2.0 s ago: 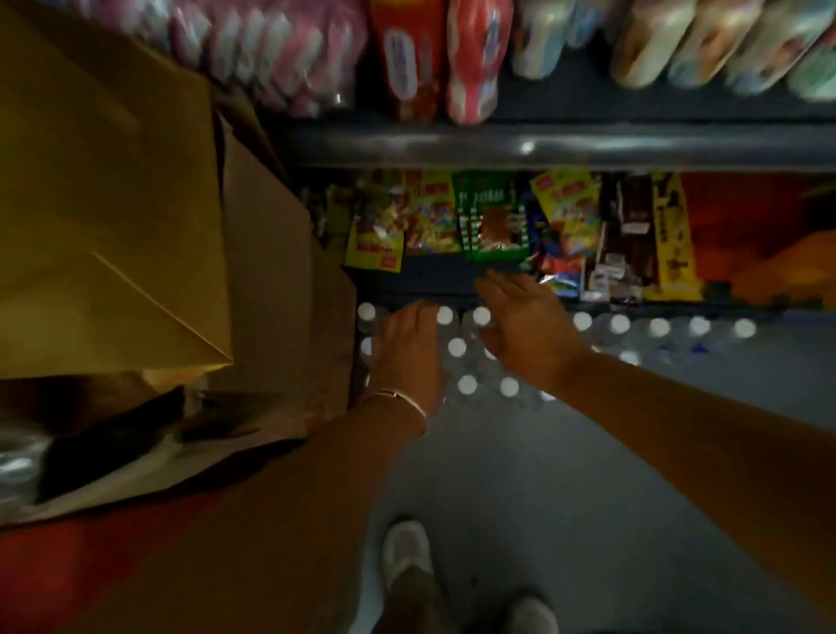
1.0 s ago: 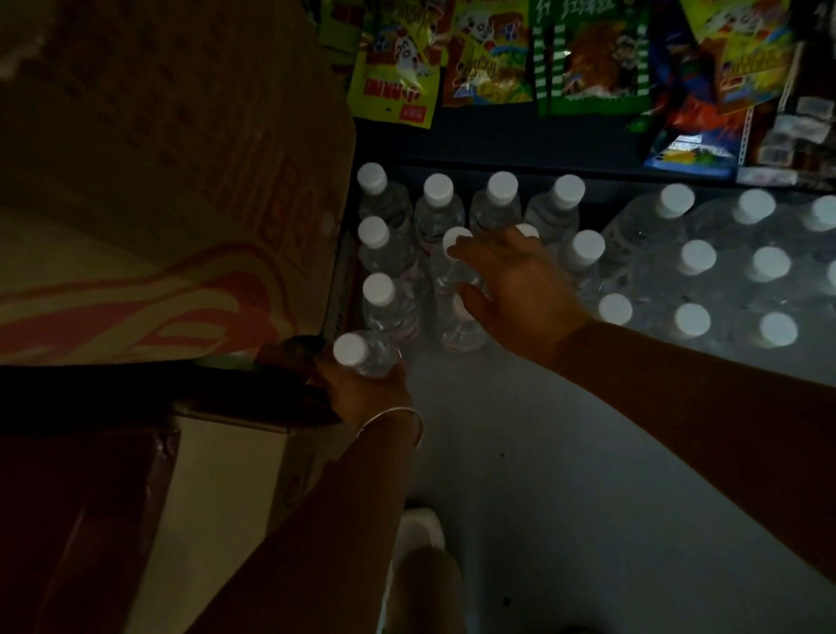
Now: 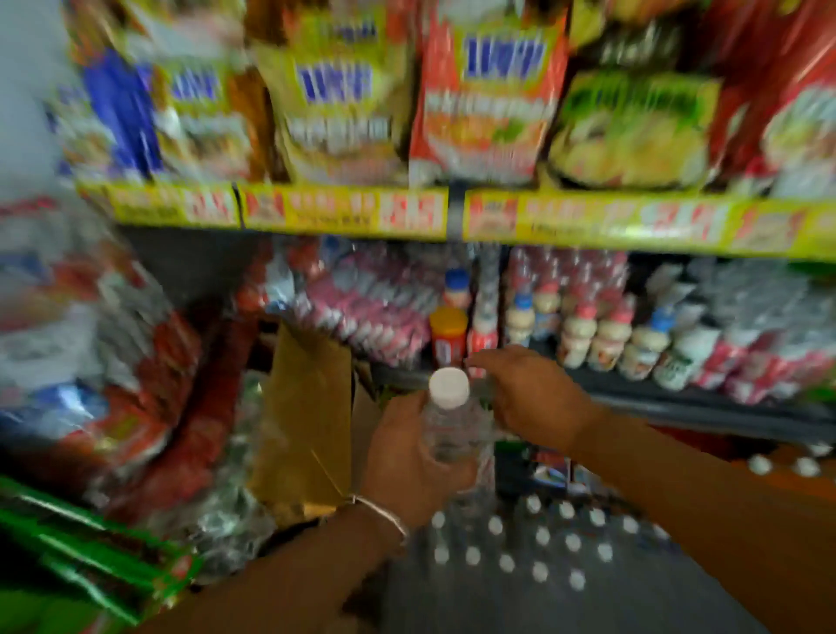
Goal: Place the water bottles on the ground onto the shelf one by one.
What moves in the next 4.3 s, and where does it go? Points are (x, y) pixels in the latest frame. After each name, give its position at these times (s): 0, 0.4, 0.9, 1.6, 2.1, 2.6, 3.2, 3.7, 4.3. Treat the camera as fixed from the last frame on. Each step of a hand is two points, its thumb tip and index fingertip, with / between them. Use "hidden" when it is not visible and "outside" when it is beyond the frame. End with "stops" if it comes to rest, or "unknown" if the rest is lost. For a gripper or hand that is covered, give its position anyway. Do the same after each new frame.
clear water bottle with red-and-white label: (456, 438) outside hidden outside outside outside outside outside outside
left hand: (486, 454)/(469, 406) outside unknown
right hand: (495, 386)/(463, 357) outside unknown

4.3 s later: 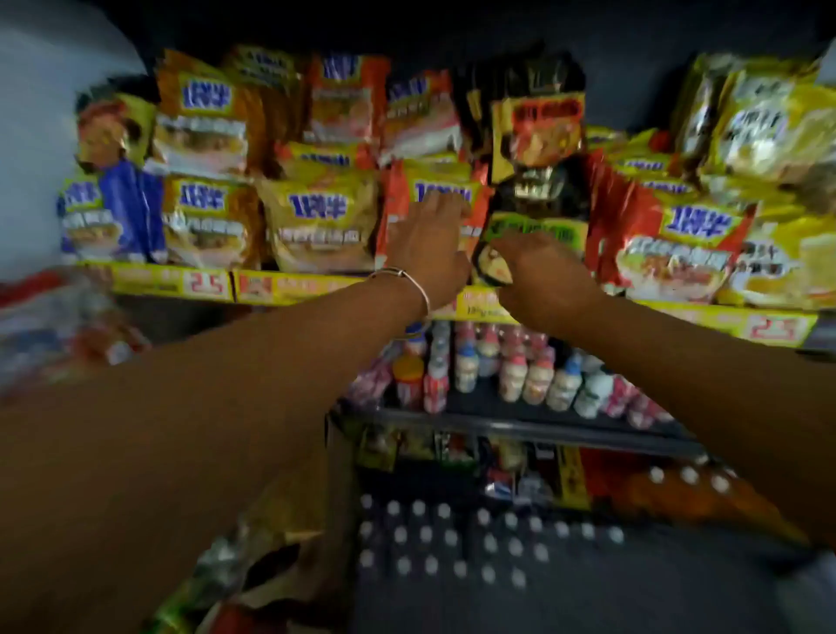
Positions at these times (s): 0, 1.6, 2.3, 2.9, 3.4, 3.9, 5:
clear water bottle with red-and-white label: (368, 567) (368, 565) (391, 501) hidden hidden outside outside
left hand: (455, 252)/(461, 213) (383, 571)/(359, 556) (411, 486)/(396, 466) outside outside outside outside
right hand: (503, 286)/(494, 246) (415, 550)/(408, 536) (444, 480)/(431, 468) outside outside outside outside

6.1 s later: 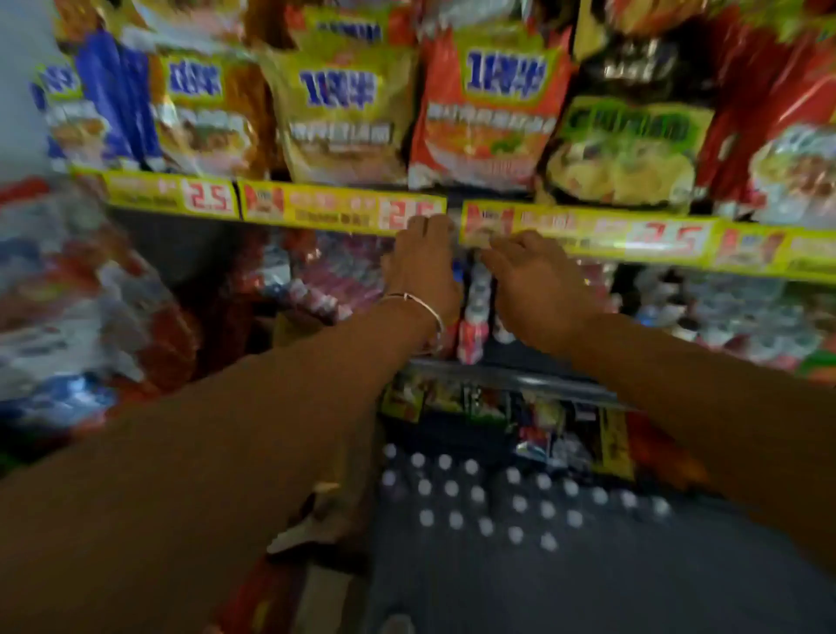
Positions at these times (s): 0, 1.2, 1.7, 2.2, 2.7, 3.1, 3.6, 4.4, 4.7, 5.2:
clear water bottle with red-and-white label: (427, 527) (427, 527) (408, 520) (440, 483) outside hidden outside outside outside outside
left hand: (447, 271)/(447, 225) (404, 515)/(407, 500) (403, 519)/(405, 505) (438, 434)/(445, 424) outside unknown
right hand: (514, 306)/(502, 281) (421, 521)/(416, 503) (407, 531)/(411, 512) (434, 464)/(442, 448) outside unknown

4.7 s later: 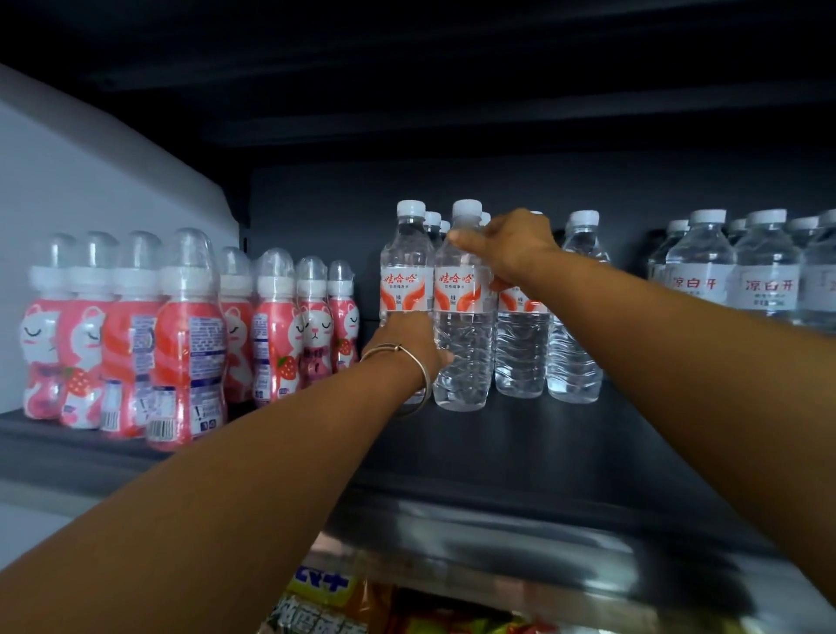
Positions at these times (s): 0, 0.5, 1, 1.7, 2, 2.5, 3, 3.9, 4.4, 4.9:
clear water bottle with red-and-white label: hidden hidden hidden hidden hidden hidden hidden hidden outside (586, 303)
left hand: (454, 352)/(428, 350) (485, 351)/(463, 336) outside unknown
right hand: (443, 229)/(475, 249) (528, 304)/(528, 270) outside unknown

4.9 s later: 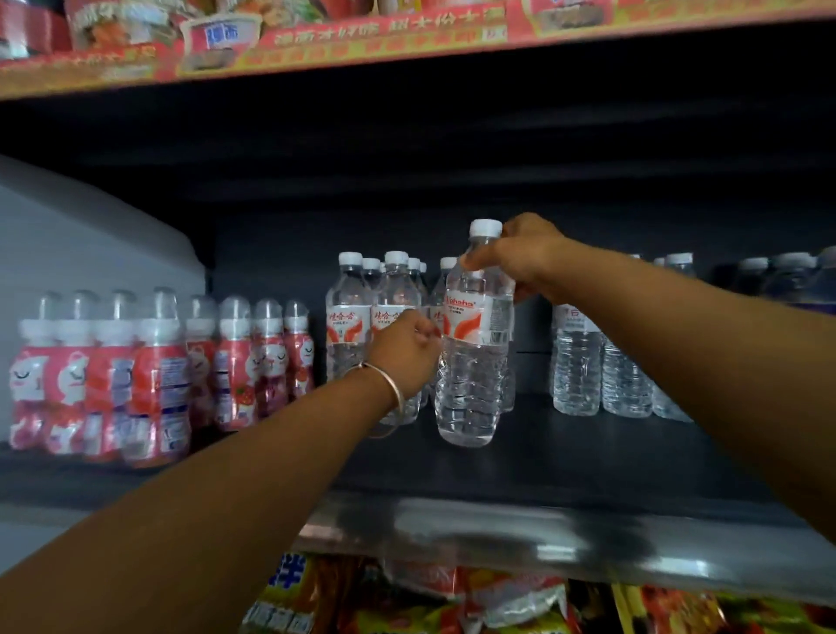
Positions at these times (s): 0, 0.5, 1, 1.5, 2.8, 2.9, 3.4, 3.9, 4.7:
clear water bottle with red-and-white label: (474, 335) (463, 342) (451, 341) (444, 338) (442, 330) stops
left hand: (438, 335)/(439, 333) (466, 355)/(448, 336) (465, 354)/(435, 330) (436, 360)/(422, 344) outside/(606, 550) outside outside outside outside
right hand: (451, 263)/(475, 252) (440, 271)/(470, 269) (429, 284)/(456, 292) (436, 332)/(448, 302) outside/(642, 541) outside outside outside outside

